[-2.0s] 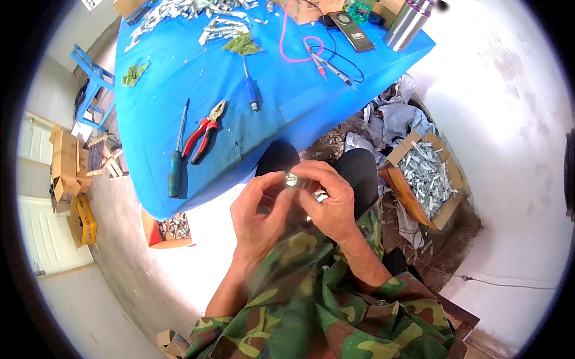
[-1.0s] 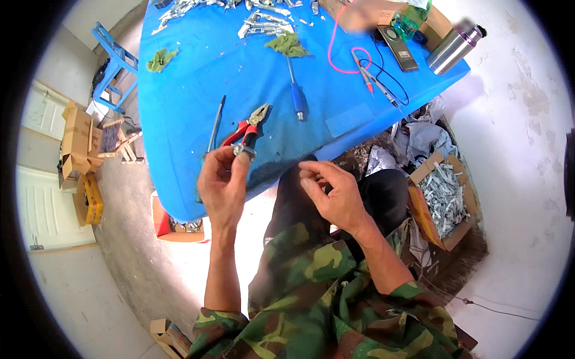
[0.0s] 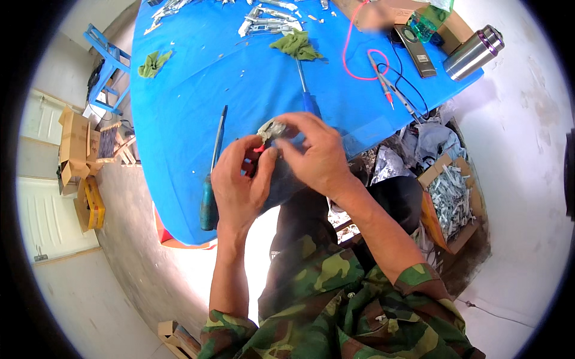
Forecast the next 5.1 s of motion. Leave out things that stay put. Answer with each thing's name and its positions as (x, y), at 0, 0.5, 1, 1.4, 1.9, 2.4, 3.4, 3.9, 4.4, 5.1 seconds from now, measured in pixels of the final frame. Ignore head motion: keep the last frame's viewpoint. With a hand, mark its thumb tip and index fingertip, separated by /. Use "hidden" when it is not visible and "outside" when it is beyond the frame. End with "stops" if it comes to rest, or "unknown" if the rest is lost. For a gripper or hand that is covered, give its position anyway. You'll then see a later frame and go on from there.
small silver metal cylinder: (278, 130) (291, 113) (282, 115) (280, 118) (288, 101) stops
red-handled pliers: (261, 144) (258, 147) (260, 145) (260, 145) (270, 124) stops
gray test probe with red lead: (383, 85) (383, 85) (383, 85) (383, 85) (383, 85) (383, 85) (377, 75) (372, 66) (246, 65) (246, 70)
gray test probe with black lead: (402, 101) (402, 101) (402, 101) (402, 101) (402, 101) (396, 94) (407, 88) (418, 115) (348, 86) (344, 81)
left hand: (269, 151)/(259, 142) (261, 172)/(250, 169) (266, 171)/(257, 168) (263, 170)/(253, 161) (260, 166)/(252, 160) (266, 146)/(262, 140) (383, 84)/(366, 87) (372, 81)/(364, 81) (250, 69)/(253, 69) (257, 73)/(258, 75)
right hand: (282, 141)/(282, 119) (286, 126)/(290, 109) (280, 125)/(281, 110) (282, 127)/(281, 112) (301, 121)/(308, 98) (402, 105)/(402, 100) (414, 99)/(418, 103) (422, 106)/(419, 112) (355, 76)/(348, 79) (334, 75)/(330, 79)

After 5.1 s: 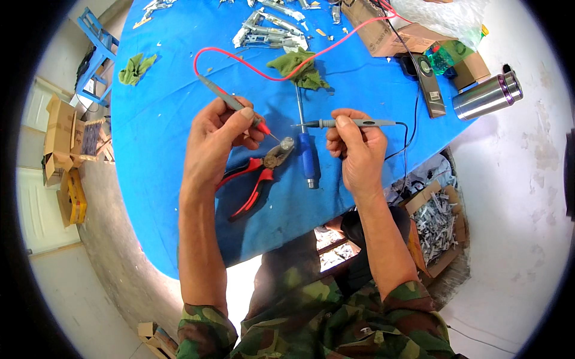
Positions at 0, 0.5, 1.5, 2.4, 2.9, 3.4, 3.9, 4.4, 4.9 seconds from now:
gray test probe with red lead: (236, 105) (240, 106) (244, 108) (245, 109) (246, 109) (247, 110) (247, 109) (248, 109) (251, 113)
right hand: (342, 117)/(335, 119) (340, 122)/(331, 128) (336, 121)/(329, 128) (331, 122)/(326, 126) stops

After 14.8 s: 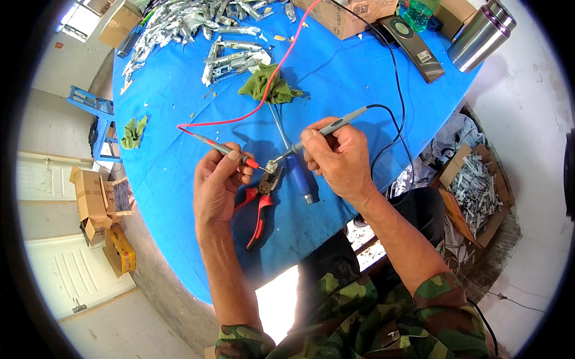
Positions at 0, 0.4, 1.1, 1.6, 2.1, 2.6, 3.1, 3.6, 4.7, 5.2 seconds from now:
small silver metal cylinder: (271, 166) (271, 166) (271, 166) (271, 166) (271, 166) (271, 166) (271, 166) (271, 166) (277, 155) (291, 288)
gray test probe with red lead: (226, 150) (227, 151) (226, 151) (227, 151) (221, 152) (231, 122) (380, 167) (376, 58) (380, 94) (380, 94)
gray test probe with black lead: (325, 131) (325, 131) (325, 131) (325, 131) (328, 132) (337, 123) (384, 164) (385, 58) (372, 105) (372, 105)
left hand: (234, 150)/(239, 147) (234, 152)/(240, 147) (234, 152)/(238, 147) (235, 151)/(240, 148) (225, 151)/(232, 147) (261, 152)/(255, 141) (363, 219)/(357, 187) (298, 275)/(289, 261) (266, 286)/(258, 279) (296, 301)/(265, 279)
right hand: (306, 135)/(305, 140) (306, 135)/(305, 140) (306, 135)/(305, 140) (306, 135)/(305, 140) (313, 130)/(310, 140) (320, 128)/(311, 137) (370, 181)/(368, 183) (377, 80)/(382, 76) (274, 162)/(277, 142) (305, 285)/(288, 267)

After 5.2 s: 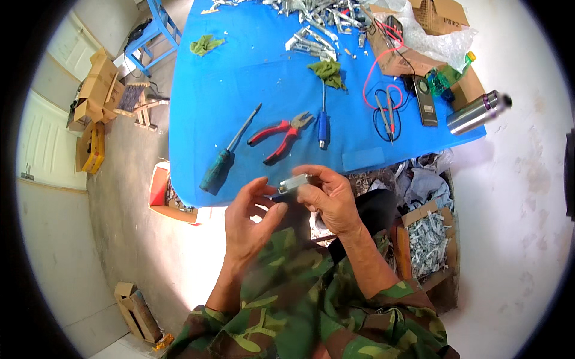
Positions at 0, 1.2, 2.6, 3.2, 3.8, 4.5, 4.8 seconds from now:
small silver metal cylinder: (294, 183) (293, 221) (276, 224) (196, 228) hidden hidden hidden
left hand: (282, 208)/(266, 181) (290, 226)/(291, 216) (269, 225)/(270, 222) (202, 234)/(199, 233) (237, 250)/(236, 251) (168, 203)/(170, 202) (208, 184)/(195, 172)
right hand: (302, 188)/(295, 172) (311, 225)/(305, 213) (321, 207)/(312, 207) (322, 209)/(318, 211) (318, 206)/(314, 209) (335, 165)/(334, 170) (333, 142)/(336, 140)

